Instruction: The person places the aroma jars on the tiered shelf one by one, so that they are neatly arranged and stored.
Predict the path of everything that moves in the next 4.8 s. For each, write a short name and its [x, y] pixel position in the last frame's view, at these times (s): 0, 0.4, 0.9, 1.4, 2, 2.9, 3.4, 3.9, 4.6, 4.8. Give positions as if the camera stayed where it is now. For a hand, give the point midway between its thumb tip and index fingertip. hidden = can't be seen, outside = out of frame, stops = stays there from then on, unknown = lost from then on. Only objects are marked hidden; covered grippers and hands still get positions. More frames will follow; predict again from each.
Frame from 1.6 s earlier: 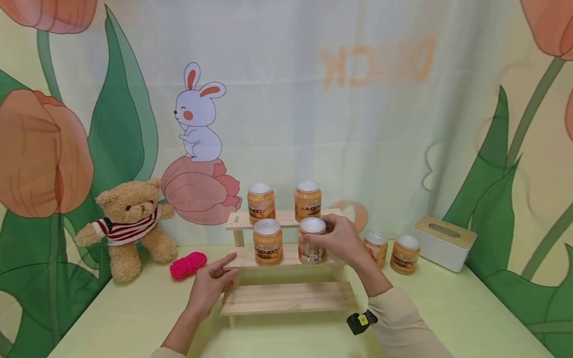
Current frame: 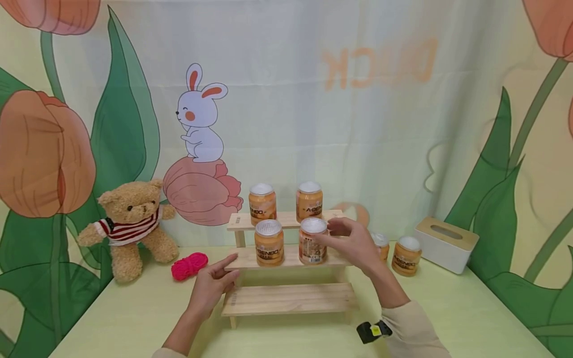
right hand: [319, 226] [339, 223] [365, 224] [378, 227] [392, 232] [400, 240] [397, 240] [397, 239] [390, 235] [387, 233]

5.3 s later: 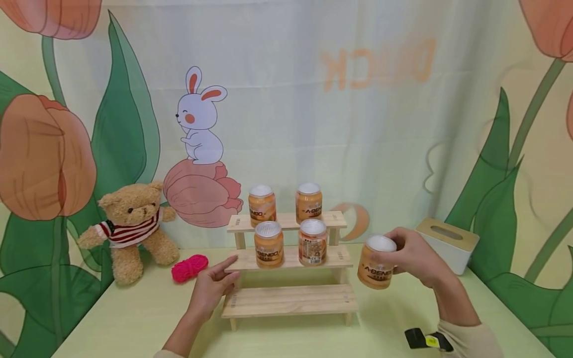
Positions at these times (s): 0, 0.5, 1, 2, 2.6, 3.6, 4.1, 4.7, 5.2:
orange aroma jar with white lid: [377, 263] [347, 265] [311, 282] [278, 292] [275, 289] stops
right hand: [368, 243] [341, 248] [304, 263] [274, 276] [272, 273] [270, 270] [288, 257] [326, 233] [353, 224]

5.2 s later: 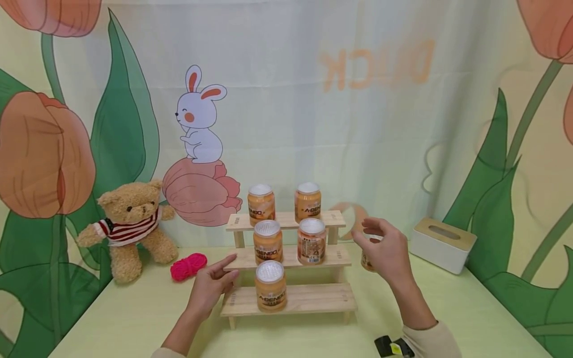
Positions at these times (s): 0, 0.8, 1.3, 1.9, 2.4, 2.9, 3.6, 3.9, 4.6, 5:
orange aroma jar with white lid: [370, 256] [370, 256] [374, 253] [374, 252] [374, 252] [375, 252] [374, 247] [373, 248] [366, 252] [354, 262]
right hand: [351, 223] [369, 233] [371, 231] [366, 235] [366, 235] [367, 235] [365, 231] [364, 232] [358, 239] [345, 246]

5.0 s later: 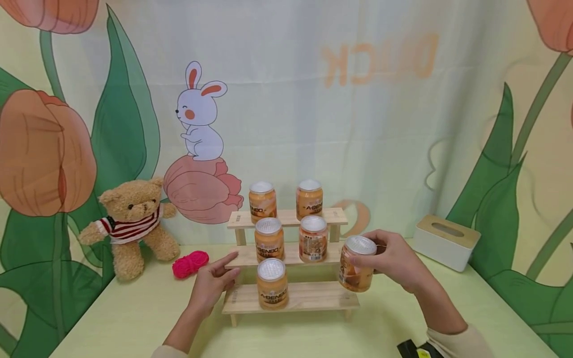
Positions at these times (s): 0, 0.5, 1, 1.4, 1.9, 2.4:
orange aroma jar with white lid: [356, 264] [330, 278] [319, 283] [315, 282] stops
right hand: [347, 244] [321, 259] [309, 265] stops

